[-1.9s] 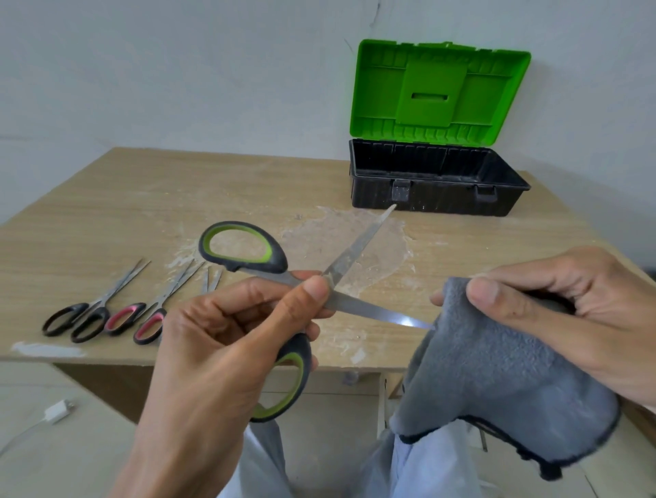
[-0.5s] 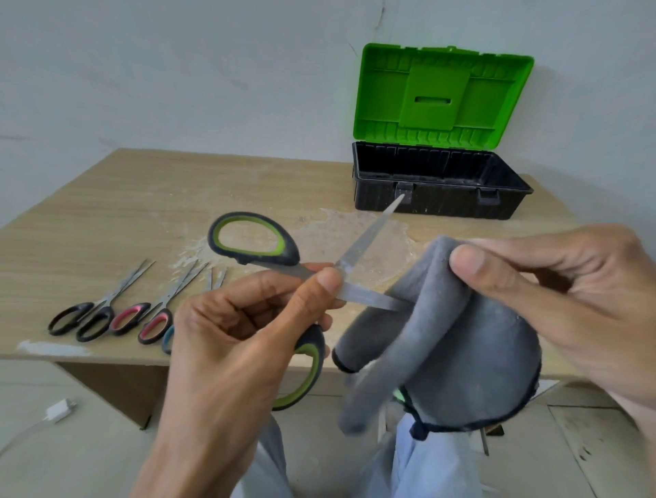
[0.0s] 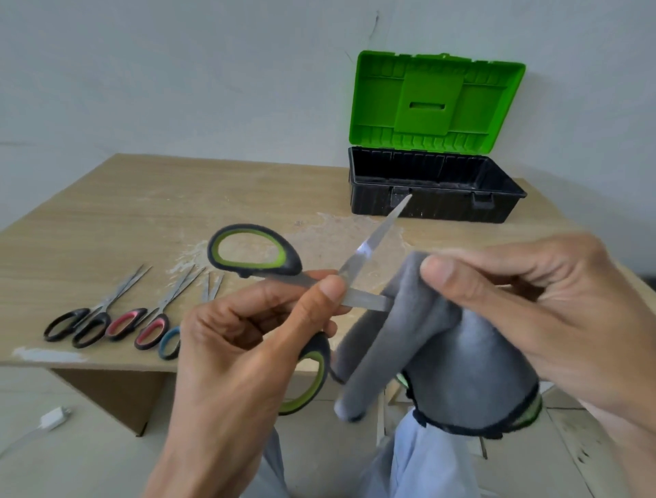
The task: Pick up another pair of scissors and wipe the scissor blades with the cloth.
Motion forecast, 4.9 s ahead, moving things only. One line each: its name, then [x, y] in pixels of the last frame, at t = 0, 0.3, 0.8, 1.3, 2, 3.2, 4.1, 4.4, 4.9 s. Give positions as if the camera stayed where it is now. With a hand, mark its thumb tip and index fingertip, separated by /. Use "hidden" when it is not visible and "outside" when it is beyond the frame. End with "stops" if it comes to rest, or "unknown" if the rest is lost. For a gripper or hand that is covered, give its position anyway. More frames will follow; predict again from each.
green and grey handled scissors: [336, 285] [335, 282] [328, 288] [333, 290] [349, 310] [357, 339] [391, 363] [389, 358] [387, 353]
grey cloth with black trim: [446, 344] [446, 361] [429, 371] [405, 356] [396, 384] [505, 358] [465, 419] [497, 415] [445, 404]
left hand: [348, 284]/[354, 294] [342, 287]/[348, 296] [333, 291]/[339, 298] [340, 288]/[345, 303] [353, 316]/[352, 332] [360, 354]/[366, 377] [413, 394]/[445, 335] [405, 389]/[436, 337] [400, 378]/[434, 330]
right hand: [436, 274]/[408, 250] [416, 308]/[398, 317] [408, 306]/[413, 331] [411, 325]/[399, 325] [389, 318]/[364, 337] [516, 267]/[457, 288] [413, 353]/[411, 366] [450, 356]/[440, 367] [413, 345]/[417, 363]

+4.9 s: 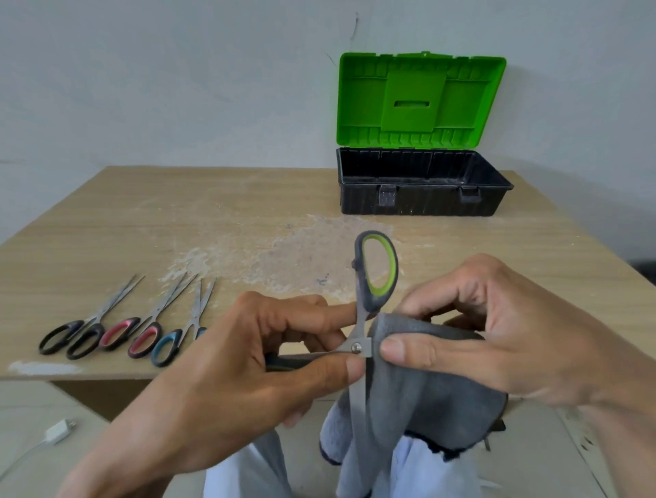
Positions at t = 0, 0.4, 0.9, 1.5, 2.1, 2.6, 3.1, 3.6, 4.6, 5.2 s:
green and grey handled scissors: [357, 348] [361, 345] [338, 349] [330, 335] [297, 331] [305, 329] [312, 324] [307, 320] [290, 323] [296, 327]
grey cloth with black trim: [415, 395] [411, 385] [396, 402] [379, 363] [403, 381] [414, 401] [386, 378] [423, 365] [414, 375] [422, 380]
left hand: [369, 371]/[401, 324] [377, 370]/[403, 332] [352, 371]/[373, 338] [337, 354]/[345, 296] [308, 355]/[311, 254] [316, 356]/[321, 276] [321, 349]/[323, 273] [327, 342]/[327, 319] [300, 322]/[301, 339] [307, 328]/[304, 345]
right hand: [383, 340]/[390, 357] [383, 334]/[389, 357] [371, 329]/[398, 370] [347, 289]/[346, 322] [389, 307]/[371, 312] [363, 317]/[355, 323] [344, 305]/[342, 325] [388, 288]/[375, 299] [377, 297]/[371, 312] [378, 301]/[382, 326]

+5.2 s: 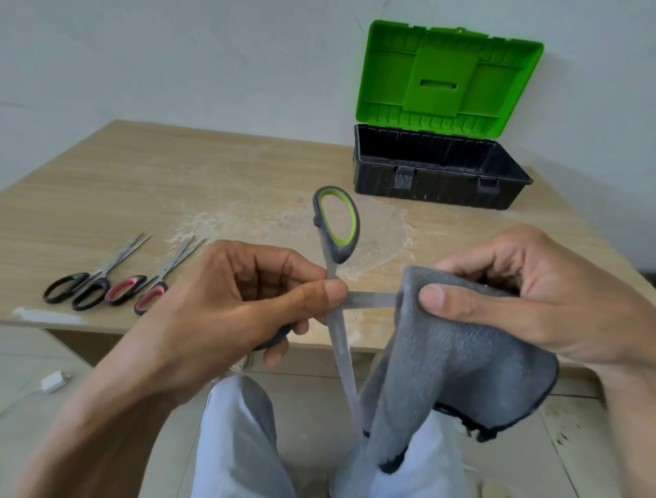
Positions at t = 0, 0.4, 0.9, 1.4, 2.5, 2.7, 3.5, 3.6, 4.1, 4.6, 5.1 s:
green and grey handled scissors: [335, 296] [355, 296] [359, 288] [364, 272] [378, 265] [352, 267] [358, 267] [359, 267] [339, 268] [337, 270] [355, 293]
grey cloth with black trim: [456, 359] [447, 362] [460, 366] [464, 344] [422, 327] [415, 356] [421, 353] [419, 347] [420, 354] [461, 307] [473, 303]
left hand: [348, 297]/[341, 314] [364, 297]/[360, 309] [361, 288]/[371, 282] [371, 251]/[306, 178] [376, 273]/[375, 268] [353, 274]/[355, 277] [360, 269]/[363, 282] [361, 271]/[366, 279] [342, 268]/[352, 287] [345, 277]/[359, 278] [375, 289]/[350, 315]
right hand: [420, 277]/[414, 305] [402, 281]/[403, 317] [427, 278]/[405, 311] [440, 258]/[412, 274] [406, 262]/[398, 299] [402, 286]/[405, 316] [405, 277]/[401, 308] [397, 274]/[404, 307] [432, 288]/[423, 318] [501, 253]/[465, 245] [491, 249]/[465, 252]

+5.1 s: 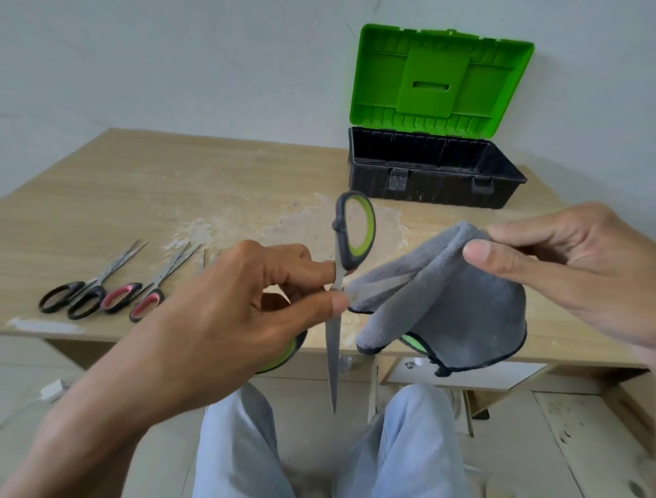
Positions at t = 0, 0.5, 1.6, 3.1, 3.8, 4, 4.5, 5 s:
green and grey handled scissors: [337, 296] [351, 293] [342, 309] [349, 293] [334, 298] [333, 295] [323, 295] [339, 295]
grey cloth with black trim: [456, 303] [417, 335] [398, 385] [416, 344] [409, 357] [421, 358] [409, 361] [418, 358]
left hand: [355, 291]/[333, 318] [370, 293]/[363, 316] [351, 316]/[355, 307] [366, 287]/[357, 306] [346, 293]/[339, 310] [349, 289]/[341, 310] [345, 292]/[329, 309] [353, 285]/[345, 306]
right hand: [472, 249]/[448, 253] [406, 289]/[373, 284] [376, 320]/[356, 313] [401, 282]/[389, 294] [396, 282]/[385, 307] [394, 279]/[394, 312] [386, 296]/[361, 292] [395, 279]/[379, 290]

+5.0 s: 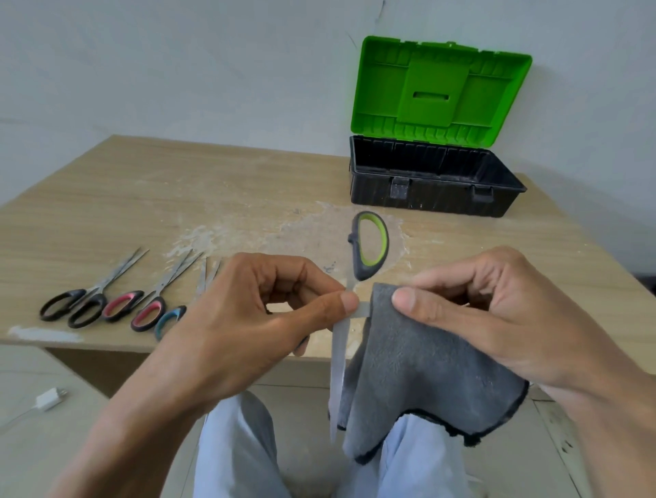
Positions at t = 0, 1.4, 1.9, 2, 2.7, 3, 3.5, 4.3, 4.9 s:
green and grey handled scissors: [346, 306] [322, 289] [322, 273] [284, 237] [302, 196] [312, 203] [352, 207] [357, 207] [378, 203]
grey cloth with black trim: [425, 370] [437, 353] [430, 334] [436, 330] [391, 350] [391, 348] [380, 338] [445, 323] [427, 316]
left hand: [361, 296]/[352, 317] [336, 282]/[331, 304] [322, 268]/[323, 288] [287, 237]/[290, 261] [300, 185]/[310, 202] [309, 193]/[321, 208] [348, 196]/[358, 210] [355, 200]/[360, 206] [384, 201]/[382, 213]
right hand: [403, 290]/[386, 300] [434, 278]/[409, 279] [459, 256]/[426, 254] [487, 248]/[450, 246] [421, 279]/[388, 270] [413, 268]/[390, 256] [409, 264]/[392, 253] [435, 238]/[431, 236] [420, 222]/[409, 228]

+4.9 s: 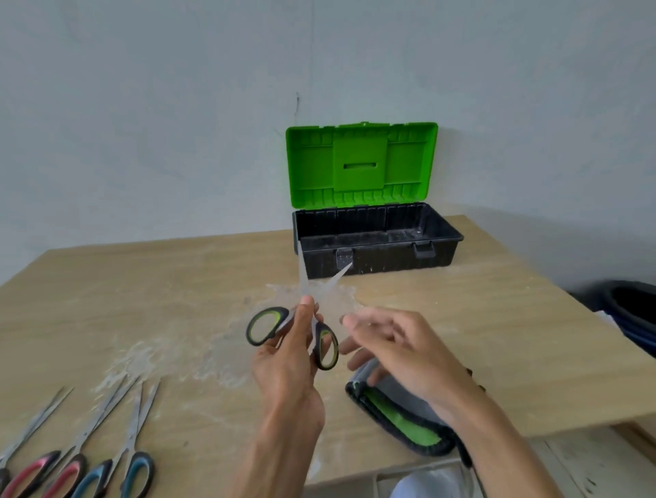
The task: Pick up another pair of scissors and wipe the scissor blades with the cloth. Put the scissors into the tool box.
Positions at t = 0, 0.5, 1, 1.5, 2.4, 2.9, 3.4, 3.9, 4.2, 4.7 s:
green and grey handled scissors: [308, 301] [352, 254] [364, 233] [371, 227] hidden hidden hidden hidden hidden hidden
blue and black handled scissors: [130, 443] [130, 443] [130, 443] [130, 443] [130, 443] [130, 443] [133, 441] [186, 418] [260, 409] [252, 413]
left hand: [311, 300]/[314, 308] [325, 251]/[333, 261] [357, 234]/[355, 236] [334, 220]/[329, 237] [334, 225]/[322, 246] [241, 293]/[236, 286] [104, 493]/[100, 471] [144, 450]/[144, 430] [232, 424]/[248, 422] [238, 420]/[243, 414]
right hand: [347, 321]/[341, 324] [373, 288]/[368, 288] [377, 241]/[375, 246] [385, 228]/[392, 227] [368, 223]/[376, 236] [238, 294]/[255, 289] [120, 495]/[162, 463] [224, 444]/[214, 432] [299, 435]/[281, 423] [335, 391]/[375, 368]

